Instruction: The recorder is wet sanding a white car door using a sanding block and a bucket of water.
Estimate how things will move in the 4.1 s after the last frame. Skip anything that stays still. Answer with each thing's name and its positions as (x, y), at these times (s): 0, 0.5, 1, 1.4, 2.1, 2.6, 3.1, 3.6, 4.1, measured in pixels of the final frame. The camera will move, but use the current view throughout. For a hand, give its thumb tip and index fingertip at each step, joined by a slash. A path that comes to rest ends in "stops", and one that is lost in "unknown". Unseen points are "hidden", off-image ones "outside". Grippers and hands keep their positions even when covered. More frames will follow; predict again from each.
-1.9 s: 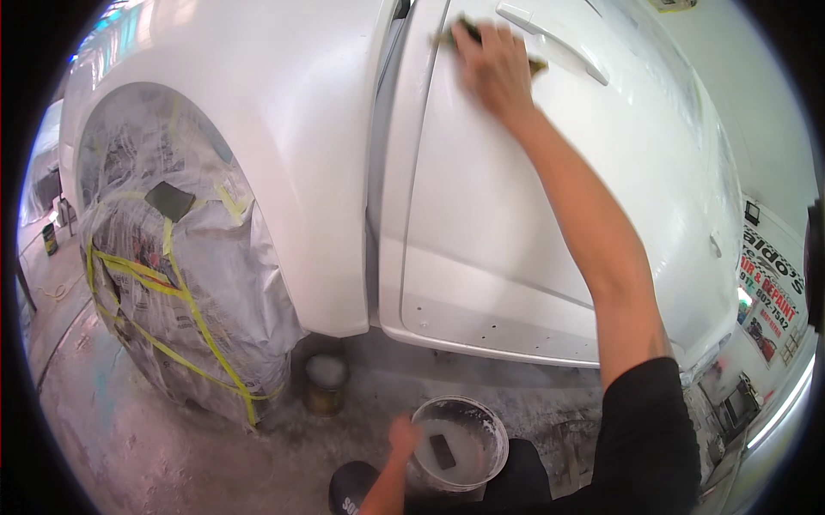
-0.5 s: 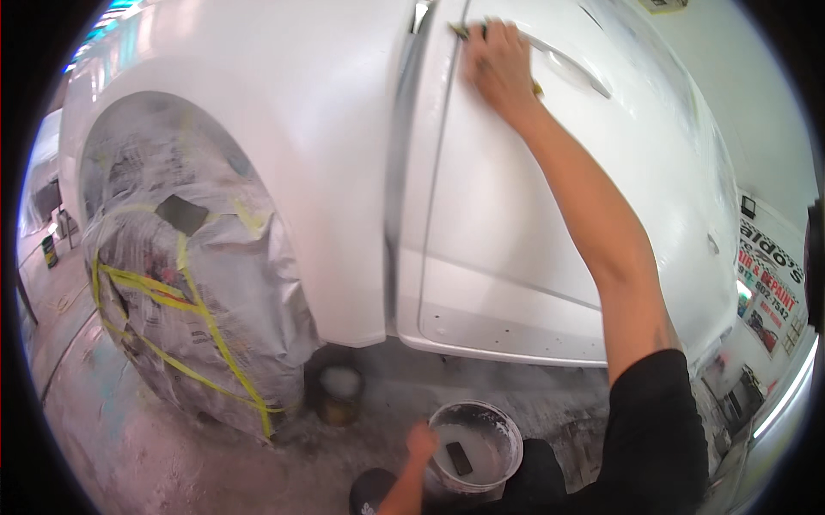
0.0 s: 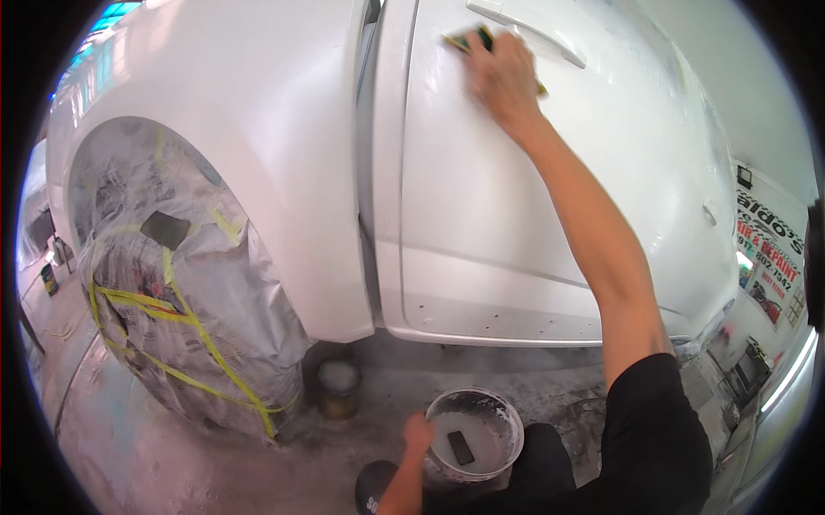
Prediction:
dark green sanding block: (483, 39) (497, 16) (449, 37) (468, 48) (463, 61) (504, 166) (574, 112) (542, 49) (485, 41)
yellow sandpaper sheet: (458, 42) (472, 19) (423, 42) (446, 50) (438, 67) (482, 167) (553, 111) (519, 51) (465, 50)
right hand: (478, 52)/(477, 33) (494, 45)/(494, 31) (447, 50)/(444, 35) (455, 47)/(456, 32) (459, 67)/(444, 46) (500, 163)/(485, 143) (562, 117)/(555, 97) (548, 74)/(540, 56) (516, 67)/(509, 55)

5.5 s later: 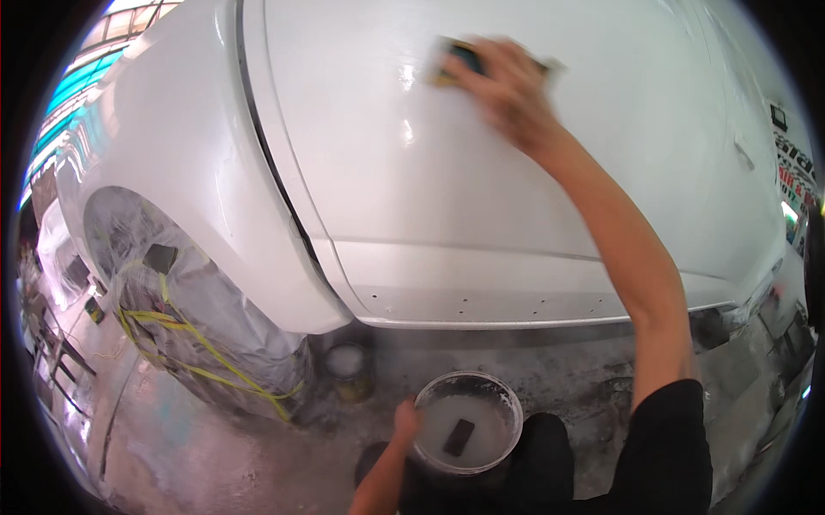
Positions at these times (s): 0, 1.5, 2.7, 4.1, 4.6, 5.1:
dark green sanding block: (468, 59) (604, 117) (323, 65) (359, 105) (412, 133) (449, 159)
yellow sandpaper sheet: (442, 73) (580, 106) (310, 84) (343, 121) (394, 150) (432, 174)
right hand: (494, 85)/(478, 68) (571, 110)/(562, 87) (360, 81)/(345, 75) (389, 127)/(376, 117) (437, 154)/(422, 141) (444, 175)/(426, 159)

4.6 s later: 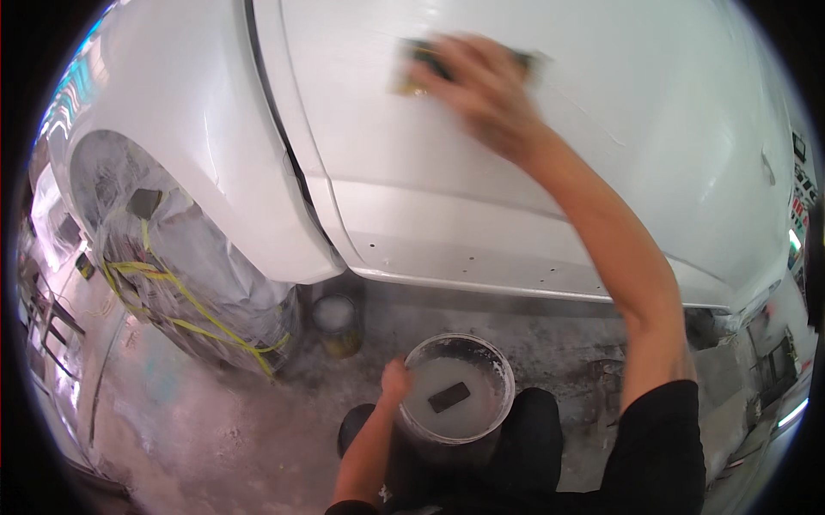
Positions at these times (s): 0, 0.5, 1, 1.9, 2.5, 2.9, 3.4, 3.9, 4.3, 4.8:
dark green sanding block: (433, 62) (474, 96) (527, 137) (429, 131) (631, 92) (683, 121) (588, 60) (680, 93) (470, 16) (417, 240)
yellow sandpaper sheet: (410, 79) (452, 110) (501, 140) (411, 146) (604, 83) (662, 106) (555, 55) (659, 76) (434, 26) (393, 249)
right hand: (459, 88)/(444, 72) (466, 113)/(447, 92) (500, 136)/(484, 116) (437, 158)/(427, 139) (612, 98)/(605, 74) (650, 104)/(643, 87) (552, 63)/(541, 40) (648, 75)/(638, 52) (462, 32)/(447, 20) (424, 261)/(410, 232)

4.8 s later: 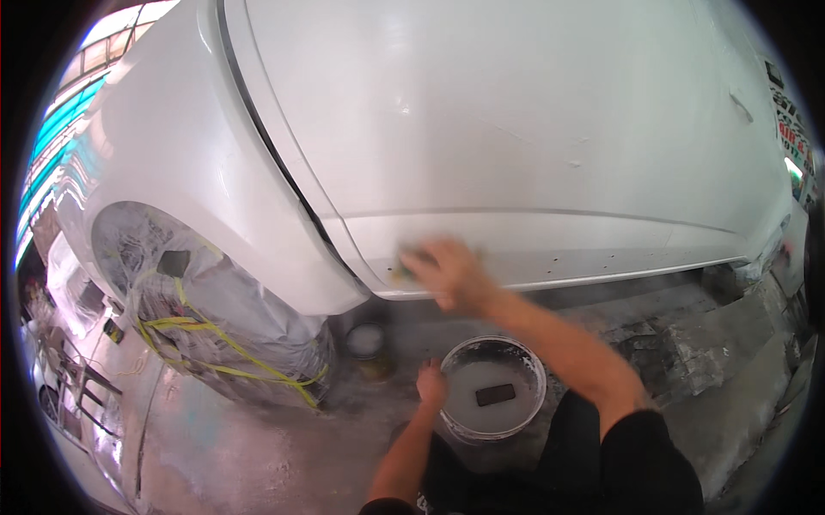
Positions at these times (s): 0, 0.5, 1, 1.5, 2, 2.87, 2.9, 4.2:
dark green sanding block: (420, 259) (488, 364) (470, 373) (404, 154) outside (458, 167) (446, 139) outside
yellow sandpaper sheet: (401, 270) (477, 360) (488, 371) (509, 368) (516, 366) stops
left hand: (447, 374)/(442, 363) (485, 369)/(482, 364) (486, 371)/(474, 367) (422, 172)/(404, 158) outside (446, 188)/(460, 171) (432, 160)/(446, 142) (370, 4)/outside
right hand: (430, 275)/(412, 253) (488, 374)/(491, 353) (499, 371)/(487, 358) (523, 381)/(512, 369) (529, 377)/(517, 363) (532, 372)/(522, 357) stops

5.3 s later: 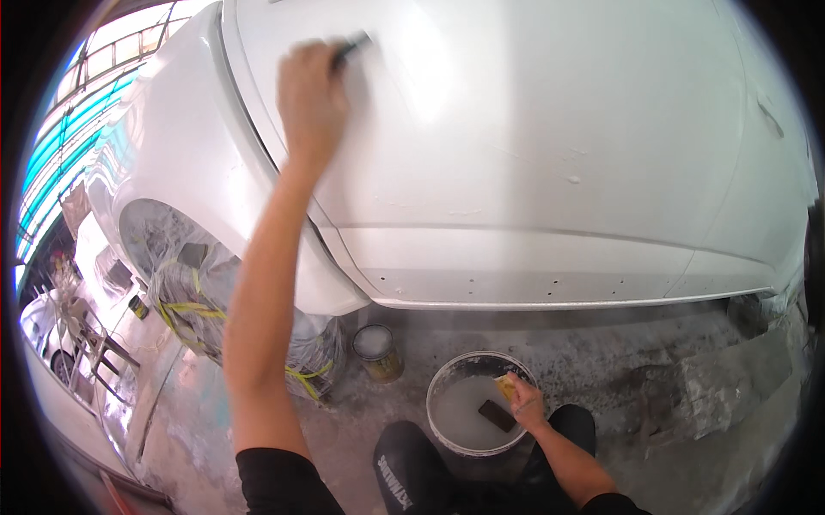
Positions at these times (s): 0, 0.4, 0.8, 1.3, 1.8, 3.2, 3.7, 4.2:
dark green sanding block: (348, 50) (425, 164) (462, 378) (470, 394) (490, 385) hidden hidden hidden
yellow sandpaper sheet: (508, 386) (505, 389) (503, 383) (458, 383) (474, 390) (477, 394) (472, 400) hidden
left hand: (349, 74)/(350, 48) (410, 184)/(418, 161) (470, 372)/(468, 369) (474, 399)/(474, 399) (476, 396)/(470, 378) (477, 400)/(476, 398) (471, 399)/(461, 391) (482, 405)/(474, 396)
right hand: (520, 392)/(514, 374) (518, 393)/(512, 374) (521, 387)/(516, 367) (493, 400)/(495, 381) (497, 395)/(498, 382) (482, 400)/(476, 403) (475, 411)/(476, 390) (498, 403)/(499, 400)

